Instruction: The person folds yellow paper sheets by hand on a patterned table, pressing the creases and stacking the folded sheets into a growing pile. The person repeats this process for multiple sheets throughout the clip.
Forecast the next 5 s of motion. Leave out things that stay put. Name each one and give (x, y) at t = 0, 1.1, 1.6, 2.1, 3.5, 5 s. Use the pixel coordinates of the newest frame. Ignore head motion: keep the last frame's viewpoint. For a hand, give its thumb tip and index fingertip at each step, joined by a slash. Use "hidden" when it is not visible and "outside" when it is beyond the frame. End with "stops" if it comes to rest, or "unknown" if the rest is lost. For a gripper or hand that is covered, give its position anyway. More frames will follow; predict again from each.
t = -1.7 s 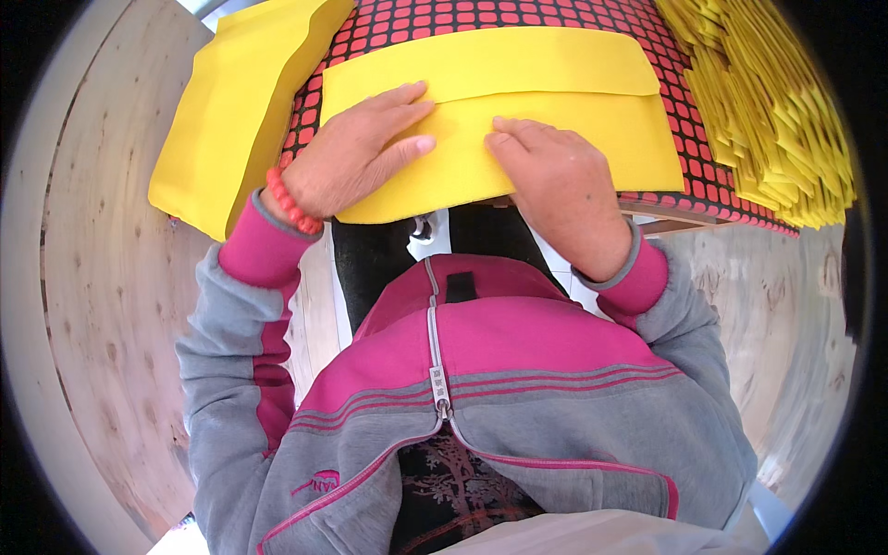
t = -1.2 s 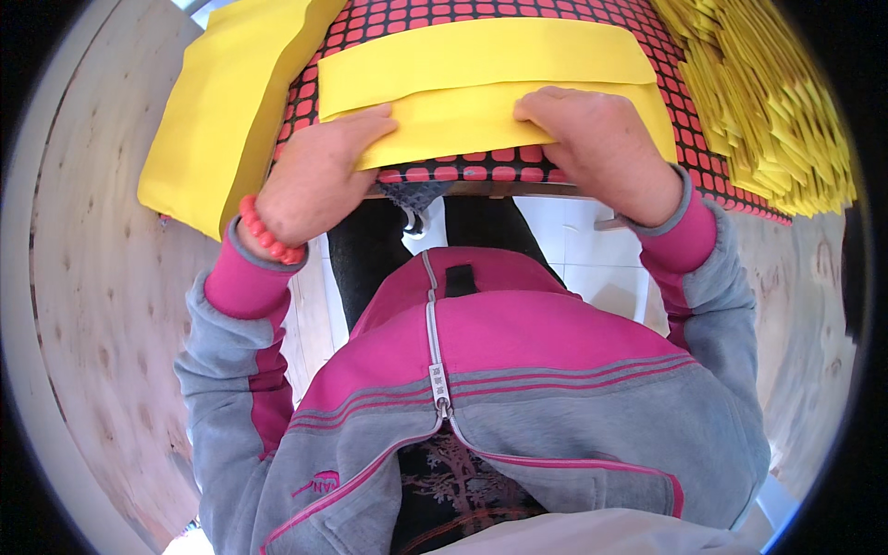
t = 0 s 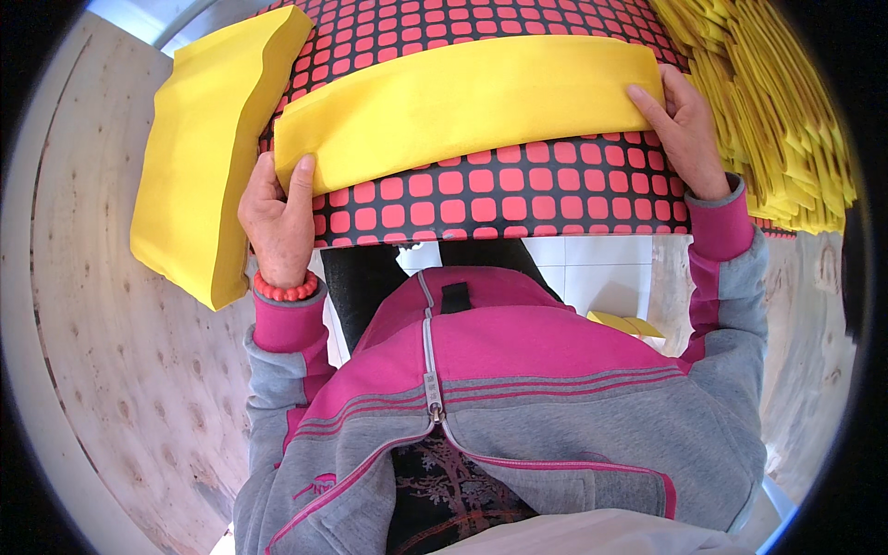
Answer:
folded yellow paper sheet: (465, 97) (457, 104) (466, 100) (484, 97) (456, 110) (471, 103)
left hand: (304, 159)/(304, 158) (298, 156)/(283, 141) (532, 133)/(505, 68) (524, 138)/(501, 70) (473, 173)/(451, 136) (482, 108)/(441, 53)
right hand: (632, 89)/(628, 76) (640, 92)/(641, 65) (637, 93)/(640, 64) (574, 141)/(583, 93) (551, 111)/(546, 62) (612, 172)/(633, 146)

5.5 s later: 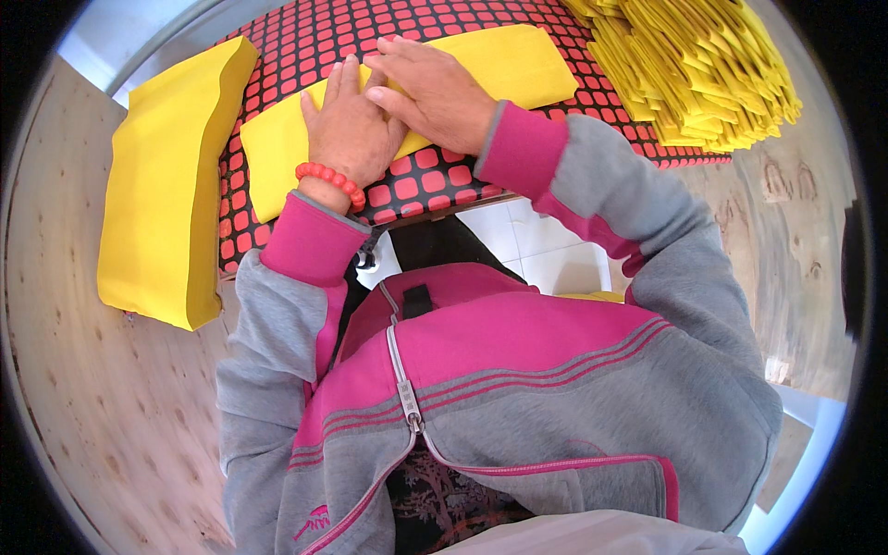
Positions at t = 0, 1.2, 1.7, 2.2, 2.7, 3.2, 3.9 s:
folded yellow paper sheet: (409, 94) (401, 98) (398, 101) (428, 203) (410, 152) (363, 53) (371, 70)
left hand: (411, 107)/(376, 64) (324, 145)/(284, 105) (451, 278)/(470, 256) (433, 207)/(451, 184) (384, 156)/(392, 103) (344, 84)/(345, 64) (338, 121)/(351, 108)
right hand: (376, 96)/(376, 69) (512, 58)/(509, 30) (494, 48)/(497, 28) (531, 188)/(528, 190) outside outside (408, 33)/(389, 40)

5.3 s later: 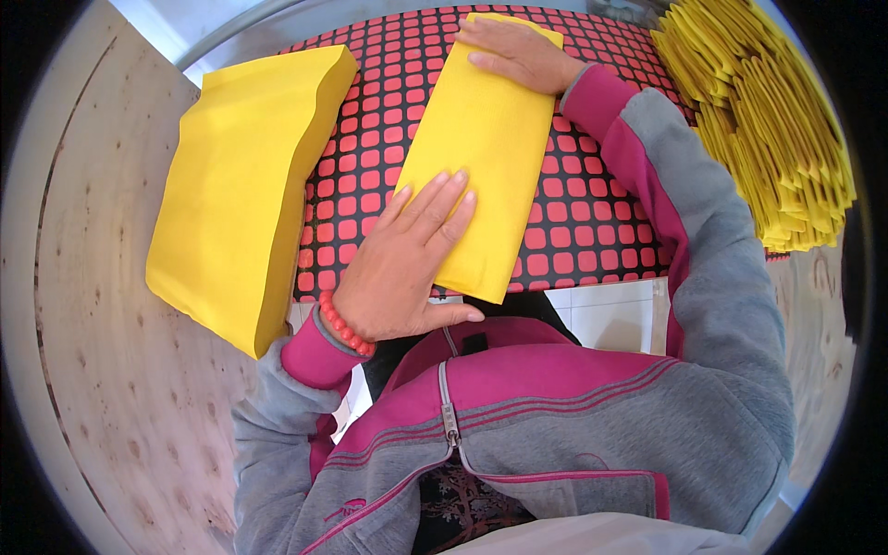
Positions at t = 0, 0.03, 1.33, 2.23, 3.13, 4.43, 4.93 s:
folded yellow paper sheet: (479, 153) (479, 152) (472, 176) (536, 225) (591, 225) stops
left hand: (478, 302)/(474, 192) (474, 303)/(472, 193) (395, 357)/(386, 335) (451, 287)/(490, 283) (567, 326)/(561, 329) (600, 265)/(603, 306) (607, 267)/(601, 303)
right hand: (477, 60)/(457, 34) (478, 53)/(462, 28) (462, 329)/(428, 293) (560, 345)/(561, 337) (611, 293)/(609, 261) (697, 297)/(659, 263) (633, 306)/(627, 276)

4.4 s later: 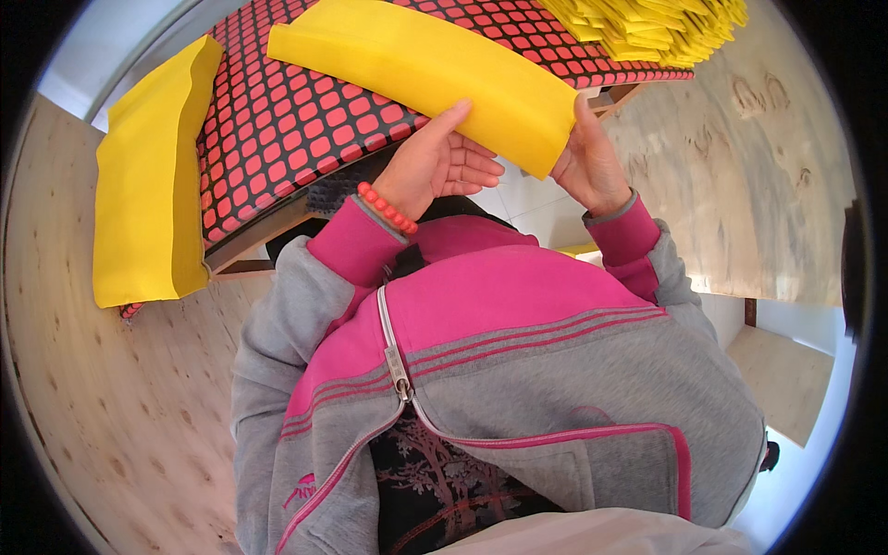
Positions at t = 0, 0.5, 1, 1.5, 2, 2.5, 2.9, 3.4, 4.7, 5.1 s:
folded yellow paper sheet: (437, 72) (437, 72) (428, 66) (402, 13) (393, 14) (396, 13) (394, 15) (398, 15) (374, 83) (381, 80)
left hand: (460, 102)/(491, 148) (472, 106)/(489, 148) (462, 137)/(458, 144) (354, 57)/(334, 32) (348, 66)/(328, 29) (336, 64)/(322, 18) (350, 78)/(338, 35) (303, 81)/(272, 51) (399, 115)/(456, 137) (426, 109)/(463, 133)
right hand: (576, 95)/(529, 89) (514, 128)/(504, 115) (547, 105)/(519, 94) (508, 29)/(494, 18) (508, 7)/outside (371, 89)/(370, 39) (404, 74)/(411, 34) (515, 60)/(532, 28) (515, 43)/(504, 30) (530, 117)/(507, 128)

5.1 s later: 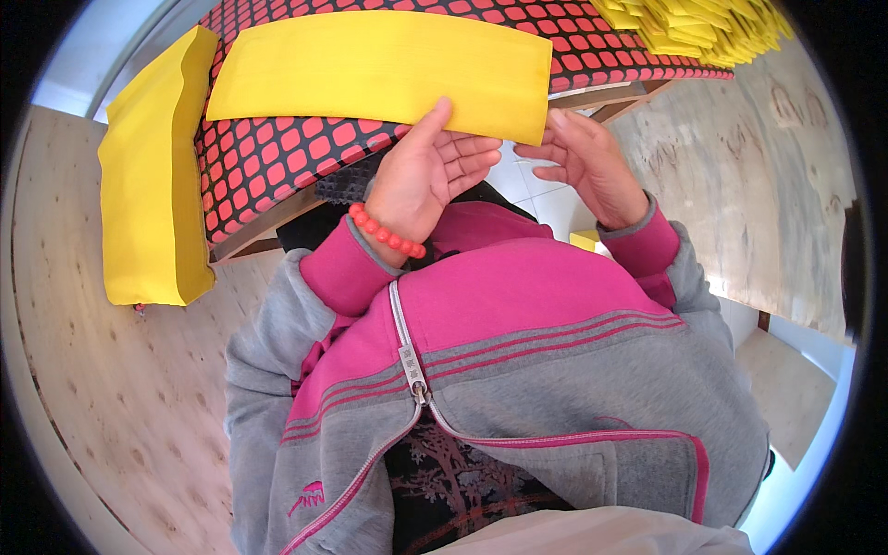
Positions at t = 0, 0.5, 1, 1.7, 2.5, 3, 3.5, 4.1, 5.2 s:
folded yellow paper sheet: (388, 67) (386, 73) (388, 69) outside hidden hidden hidden hidden hidden
flat yellow paper sheet: (143, 169) (143, 169) (143, 169) (143, 169) (143, 169) (143, 169) (143, 169) (143, 169) (182, 171)
left hand: (439, 101)/(481, 127) (442, 112)/(470, 130) (442, 119)/(475, 155) (385, 174)/(405, 189) (375, 210)/(388, 216) (373, 211)/(386, 218) (362, 212)/(379, 217) (293, 299)/(308, 289) (161, 297)/(158, 279)
right hand: (556, 115)/(530, 123) (522, 79)/(482, 96) (496, 108)/(484, 108) (649, 31)/(616, 9) unknown

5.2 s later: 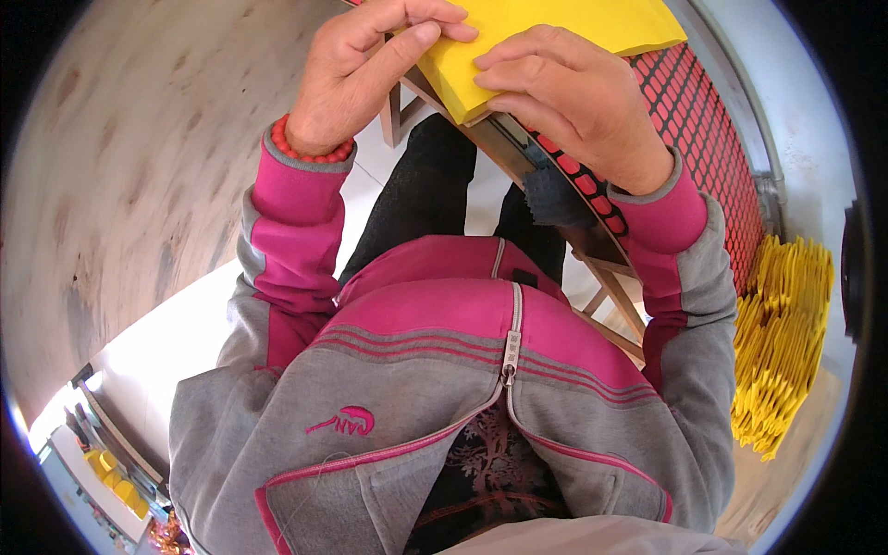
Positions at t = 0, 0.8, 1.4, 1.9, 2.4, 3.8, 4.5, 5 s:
flat yellow paper sheet: (541, 21) (538, 20) (536, 18) (539, 18) (536, 14) (527, 16) (443, 51) (436, 37)
left hand: (428, 32)/(454, 23) (438, 76)/(450, 65) (447, 43)/(443, 36) (429, 61)/(443, 47) (403, 41)/(437, 39) (414, 26)/(422, 15) (424, 55)/(439, 53) (419, 28)/(447, 21)
right hand: (501, 107)/(486, 77) (502, 84)/(501, 73) (501, 88)/(514, 68) (501, 83)/(511, 66) (497, 83)/(514, 69) (505, 81)/(516, 57) (567, 69)/(584, 44) (553, 223)/(556, 213)

